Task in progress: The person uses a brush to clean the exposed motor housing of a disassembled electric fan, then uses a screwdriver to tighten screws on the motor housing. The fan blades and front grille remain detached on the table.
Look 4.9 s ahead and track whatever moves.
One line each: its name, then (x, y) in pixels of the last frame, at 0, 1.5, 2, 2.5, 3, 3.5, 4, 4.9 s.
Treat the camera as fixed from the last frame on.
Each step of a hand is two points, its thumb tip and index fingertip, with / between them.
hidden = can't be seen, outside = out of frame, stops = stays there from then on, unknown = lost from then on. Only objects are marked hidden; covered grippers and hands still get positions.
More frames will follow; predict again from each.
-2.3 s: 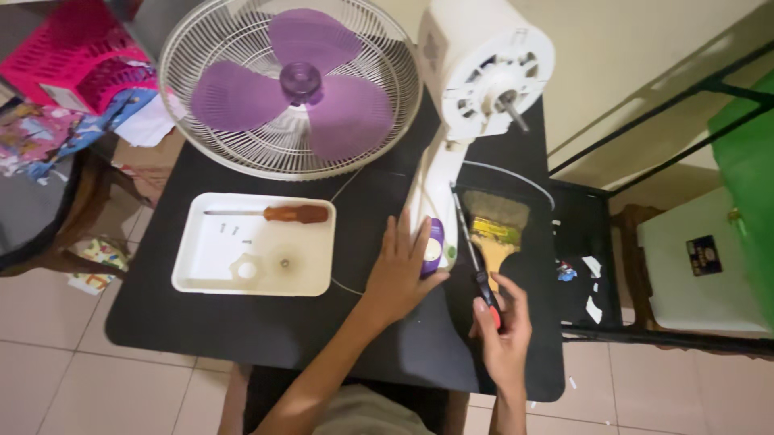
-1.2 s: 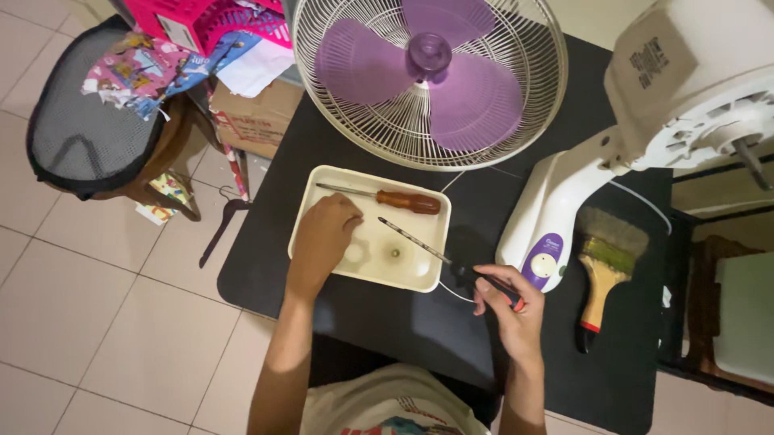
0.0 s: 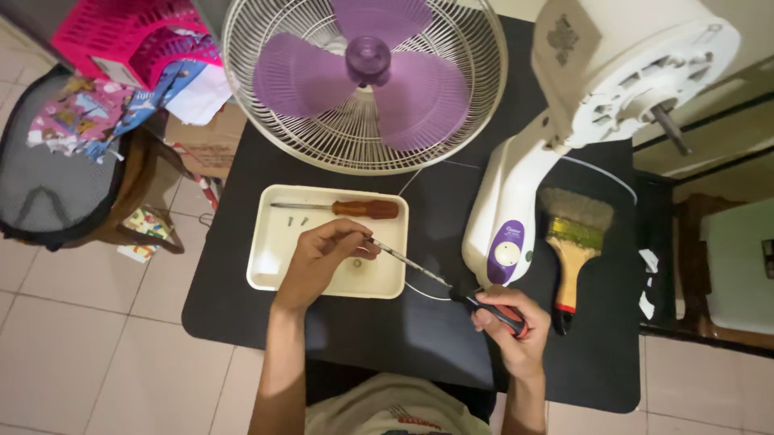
black and red screwdriver: (456, 291) (516, 314) (529, 289) (558, 280) (621, 289) (620, 280) (622, 260) (640, 256)
small metal screw: (369, 239) (435, 256) (439, 255) (474, 226) (565, 161) (582, 144) (587, 126) (616, 117)
left hand: (357, 238)/(368, 236) (423, 260)/(430, 249) (426, 259)/(433, 249) (459, 225)/(461, 202) (569, 180)/(585, 175) (536, 173)/(546, 68) (568, 152)/(637, 43) (580, 152)/(658, 46)
right hand: (482, 313)/(484, 298) (541, 339)/(544, 326) (573, 291)/(563, 291) (579, 313)/(587, 289) (626, 333)/(655, 325) (623, 320)/(651, 314) (622, 301)/(652, 295) (635, 298)/(680, 295)

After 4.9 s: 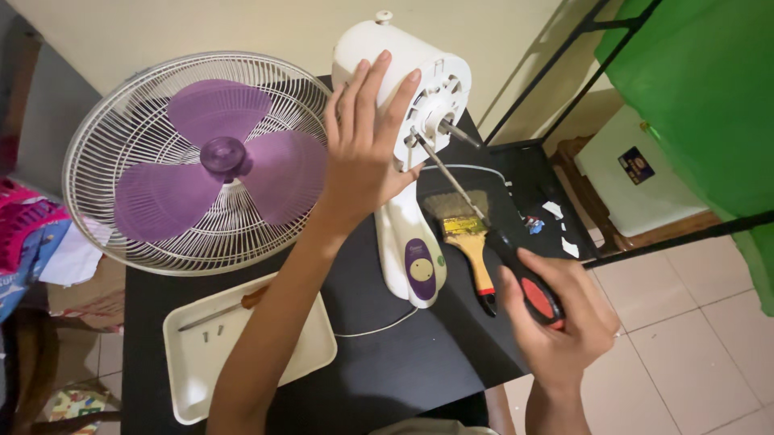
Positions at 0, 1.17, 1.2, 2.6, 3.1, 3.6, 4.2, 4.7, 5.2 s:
black and red screwdriver: (491, 232) (506, 215) (506, 215) (505, 207) (515, 198) (515, 201) (514, 197) (519, 197) (514, 203)
right hand: (506, 267)/(530, 250) (547, 252)/(561, 239) (551, 248)/(561, 238) (581, 253)/(596, 226) (590, 239)/(612, 210) (576, 248)/(606, 210) (560, 252)/(582, 224) (580, 244)/(614, 203) (582, 234)/(612, 202)

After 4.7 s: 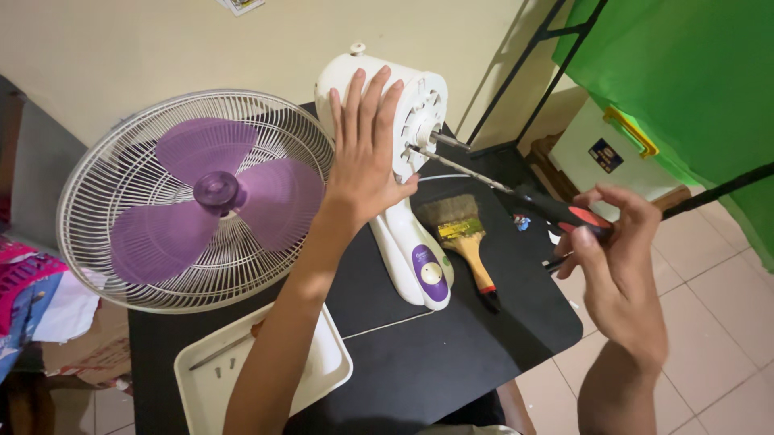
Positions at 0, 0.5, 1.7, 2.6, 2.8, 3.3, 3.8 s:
right hand: (579, 229)/(605, 188) (580, 220)/(603, 187) (585, 239)/(630, 199) (590, 227)/(577, 199) (576, 235)/(619, 177) (587, 223)/(621, 176) (595, 223)/(628, 184)

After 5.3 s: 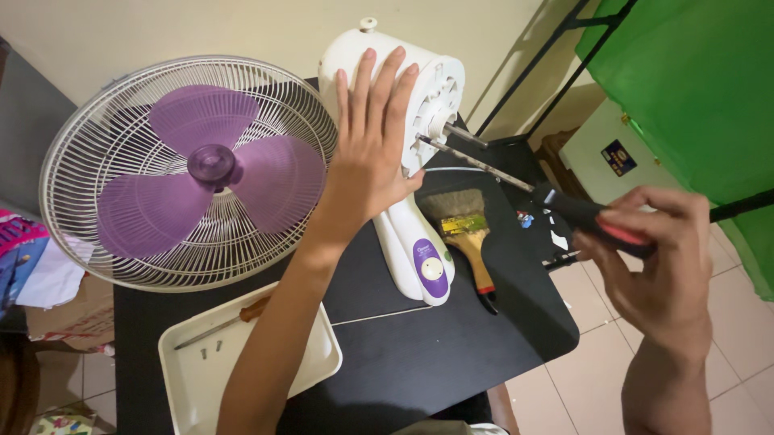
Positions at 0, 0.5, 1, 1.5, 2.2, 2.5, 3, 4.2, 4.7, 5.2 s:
black and red screwdriver: (536, 191) (505, 218) (536, 194) (534, 199) (525, 196) (530, 199) stops
right hand: (583, 232)/(623, 213) (522, 256)/(538, 237) (577, 228)/(606, 207) (581, 248)/(607, 217) (586, 245)/(641, 214) (589, 235)/(621, 201) (599, 238)/(606, 204) (584, 241)/(579, 212) (580, 262)/(606, 217) (578, 257)/(623, 216)

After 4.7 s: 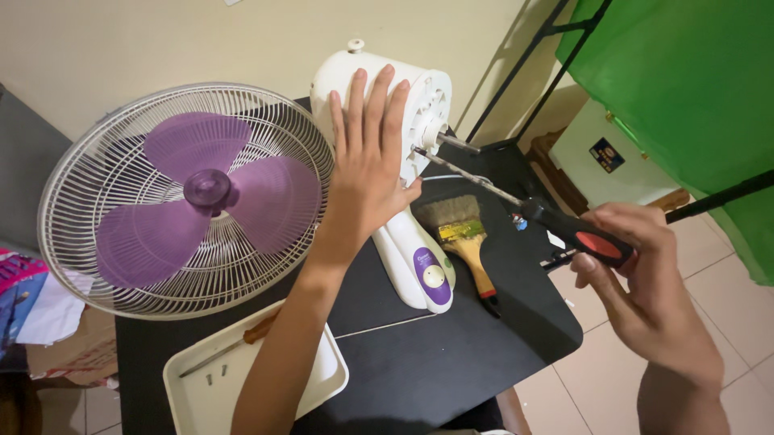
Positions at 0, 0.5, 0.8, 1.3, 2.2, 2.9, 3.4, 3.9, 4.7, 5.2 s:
black and red screwdriver: (524, 205) (525, 206) (523, 201) (522, 198) (509, 213) (532, 179) (521, 203) (517, 201) (513, 207) (520, 201)
left hand: (421, 181)/(402, 82) (420, 180)/(400, 85) (418, 183)/(400, 85) (418, 183)/(398, 86) (416, 183)/(394, 86) (417, 179)/(396, 85) (418, 182)/(398, 85) (416, 183)/(392, 81) (413, 204)/(402, 80) (412, 191)/(398, 82)
right hand: (583, 260)/(605, 213) (580, 255)/(621, 211) (587, 244)/(611, 215) (579, 248)/(619, 213) (536, 251)/(548, 225) (578, 213)/(587, 180) (574, 248)/(600, 213) (558, 244)/(598, 205) (555, 262)/(592, 228) (575, 245)/(609, 207)

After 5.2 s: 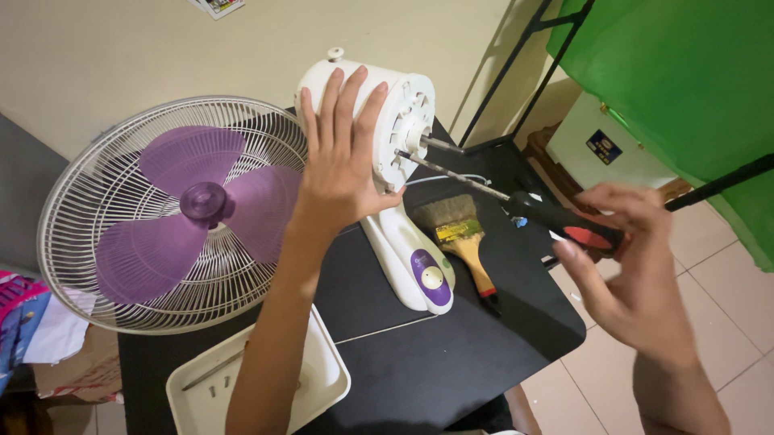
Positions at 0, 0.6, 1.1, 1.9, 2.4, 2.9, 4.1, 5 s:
black and red screwdriver: (510, 199) (512, 202) (516, 203) (509, 198) (518, 191) (528, 162) (530, 174) (539, 177)
small metal screw: (399, 152) (402, 154) (405, 153) (401, 153) (402, 152) (408, 145) (412, 142) (414, 149)
left hand: (404, 195)/(382, 87) (404, 194)/(382, 90) (405, 191)/(384, 89) (406, 196)/(380, 88) (424, 178)/(381, 88) (417, 161)/(389, 81) (423, 164)/(390, 74) (411, 151)/(392, 86)
right hand: (569, 241)/(600, 201) (552, 234)/(570, 203) (564, 225)/(561, 212) (577, 215)/(573, 198) (601, 201)/(603, 189) (608, 168)/(609, 148) (618, 196)/(626, 164) (626, 203)/(664, 163)

